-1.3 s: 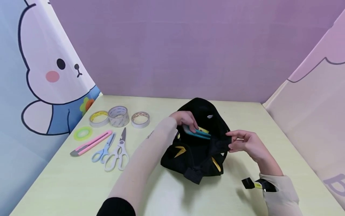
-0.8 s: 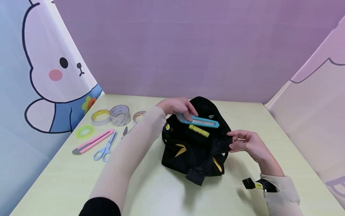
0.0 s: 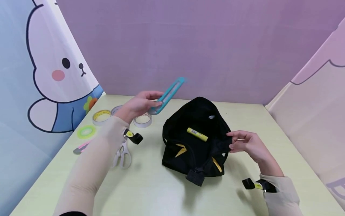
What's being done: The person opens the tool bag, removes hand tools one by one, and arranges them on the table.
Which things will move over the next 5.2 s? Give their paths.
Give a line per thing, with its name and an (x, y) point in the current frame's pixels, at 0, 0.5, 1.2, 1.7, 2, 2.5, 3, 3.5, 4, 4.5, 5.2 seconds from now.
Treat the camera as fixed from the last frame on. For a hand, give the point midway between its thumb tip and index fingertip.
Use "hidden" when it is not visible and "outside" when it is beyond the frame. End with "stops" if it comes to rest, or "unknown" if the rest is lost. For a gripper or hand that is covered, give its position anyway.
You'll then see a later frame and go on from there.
teal utility knife: (168, 96) (145, 105) (137, 129) (137, 137) (138, 139) (133, 134) stops
left hand: (163, 100) (145, 109) (134, 132) (133, 139) (133, 142) (131, 142) (134, 130) (146, 104) (172, 84) (195, 82) (207, 115)

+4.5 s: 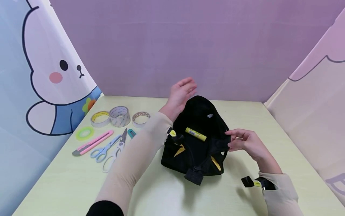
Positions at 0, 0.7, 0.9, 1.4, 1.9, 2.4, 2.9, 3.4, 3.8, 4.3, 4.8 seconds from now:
yellow glue stick: (196, 134) (196, 134) (196, 134) (196, 134) (199, 135) (202, 126) (205, 115) (193, 101) (178, 100) (155, 108) (152, 129)
left hand: (193, 81) (206, 114) (204, 121) (197, 131) (195, 136) (202, 128) (205, 116) (194, 104) (178, 103) (155, 111) (151, 129)

